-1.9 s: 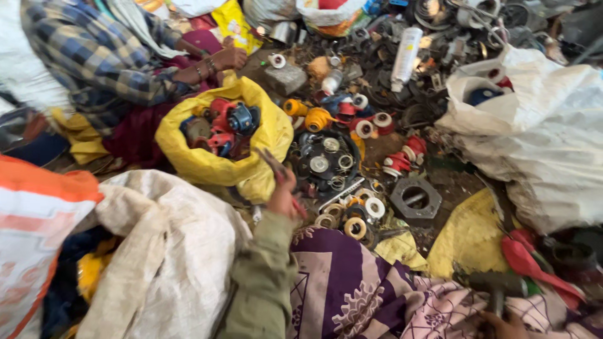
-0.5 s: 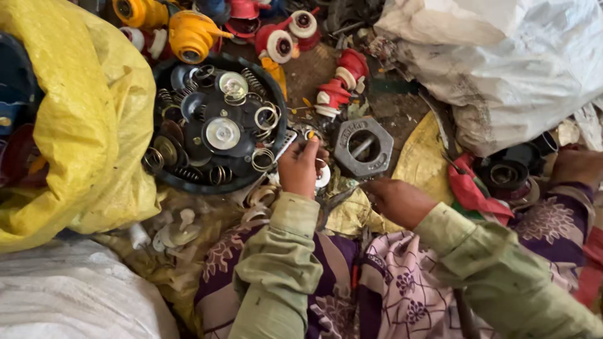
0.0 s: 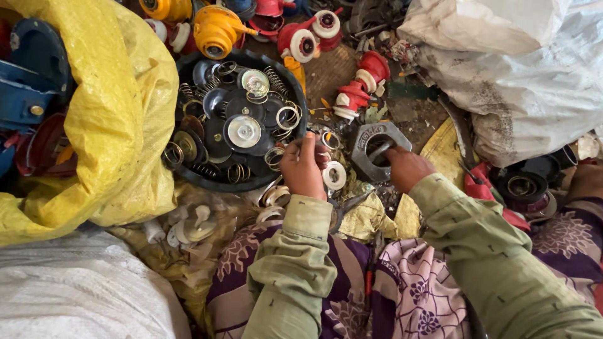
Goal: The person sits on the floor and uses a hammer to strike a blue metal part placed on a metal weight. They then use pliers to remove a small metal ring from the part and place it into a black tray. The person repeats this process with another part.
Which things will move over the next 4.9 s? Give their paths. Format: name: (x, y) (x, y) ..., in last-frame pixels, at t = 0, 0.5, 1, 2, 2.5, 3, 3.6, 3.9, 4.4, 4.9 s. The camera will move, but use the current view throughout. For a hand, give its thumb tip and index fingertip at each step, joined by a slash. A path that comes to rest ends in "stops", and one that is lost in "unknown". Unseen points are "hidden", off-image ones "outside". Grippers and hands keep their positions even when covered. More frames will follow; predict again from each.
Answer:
left hand: (311, 135)/(318, 140) (315, 136)/(323, 140) (317, 135)/(324, 141) (297, 132)/(312, 141) (304, 131)/(318, 142) (308, 133)/(319, 142) (308, 133)/(319, 142) (308, 132)/(319, 142) (306, 133)/(319, 142) (302, 133)/(317, 141)
right hand: (396, 169)/(387, 157) (392, 173)/(381, 157) (398, 164)/(383, 156) (391, 200)/(386, 187) (444, 218)/(444, 209) (427, 235)/(430, 227) (428, 215)/(434, 205) (420, 211)/(422, 210) (427, 201)/(414, 195) (349, 165)/(346, 149)

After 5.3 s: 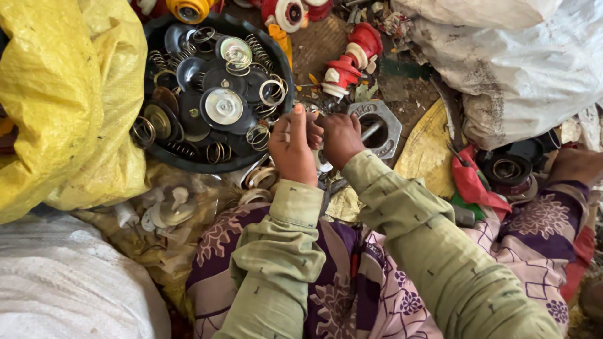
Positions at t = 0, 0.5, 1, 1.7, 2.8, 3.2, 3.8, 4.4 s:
left hand: (298, 109)/(311, 119) (298, 108)/(312, 120) (296, 108)/(312, 118) (297, 107)/(314, 117) (281, 111)/(308, 120) stops
right hand: (326, 137)/(321, 122) (323, 119)/(323, 115) (324, 108)/(320, 94) (319, 97)/(319, 88) (323, 105)/(318, 97) (321, 103)/(317, 97) (326, 99)/(327, 94) (332, 118)/(322, 112)

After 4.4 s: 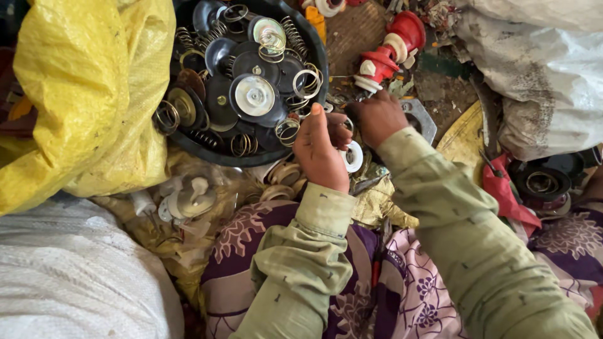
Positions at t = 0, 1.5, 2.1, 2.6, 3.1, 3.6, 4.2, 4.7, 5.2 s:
right hand: (360, 118)/(350, 111) (404, 94)/(404, 89) (398, 91)/(416, 76) (393, 91)/(399, 78) (423, 78)/(428, 66) (456, 199)/(460, 188) (406, 192)/(411, 183) (430, 181)/(424, 179) (422, 177)/(414, 174)

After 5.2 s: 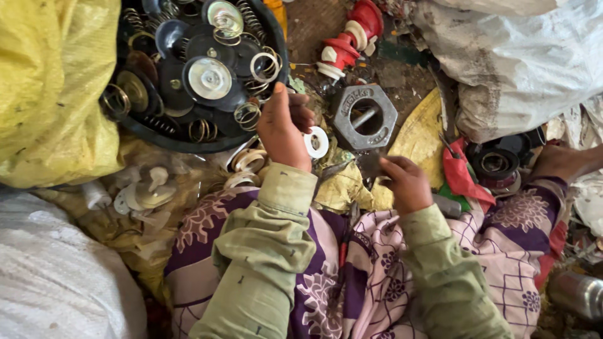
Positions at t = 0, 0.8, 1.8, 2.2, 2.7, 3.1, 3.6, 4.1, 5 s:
right hand: (386, 161)/(379, 159) (375, 169)/(378, 163) (382, 164)/(382, 156) (373, 159)/(373, 150) (375, 158)/(380, 153) (389, 151)/(393, 149) (380, 157)/(384, 153) (367, 164)/(369, 155) (368, 162)/(373, 156)

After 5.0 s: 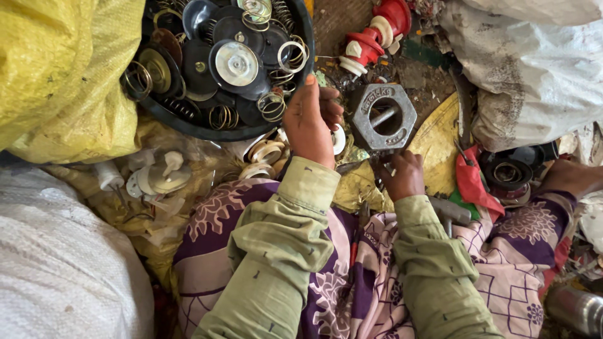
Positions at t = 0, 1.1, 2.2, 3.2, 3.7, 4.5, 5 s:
right hand: (382, 165)/(388, 159) (381, 165)/(382, 156) (375, 154)/(388, 156) (406, 153)/(410, 150) (375, 153)/(387, 151) (398, 148)/(405, 148) (396, 157)/(399, 154)

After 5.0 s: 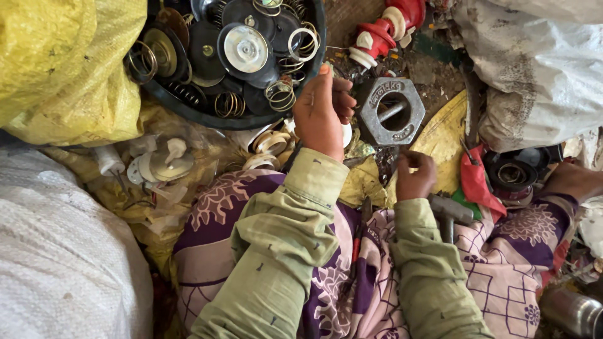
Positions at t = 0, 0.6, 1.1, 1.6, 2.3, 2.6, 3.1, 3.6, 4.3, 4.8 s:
right hand: (402, 156)/(405, 153) (394, 162)/(395, 158) (380, 149)/(390, 148) (379, 153)/(389, 150) (412, 140)/(417, 141) (421, 142)/(426, 137) (415, 163)/(415, 157) (398, 159)/(402, 156) (421, 141)/(425, 134) (405, 164)/(404, 158)

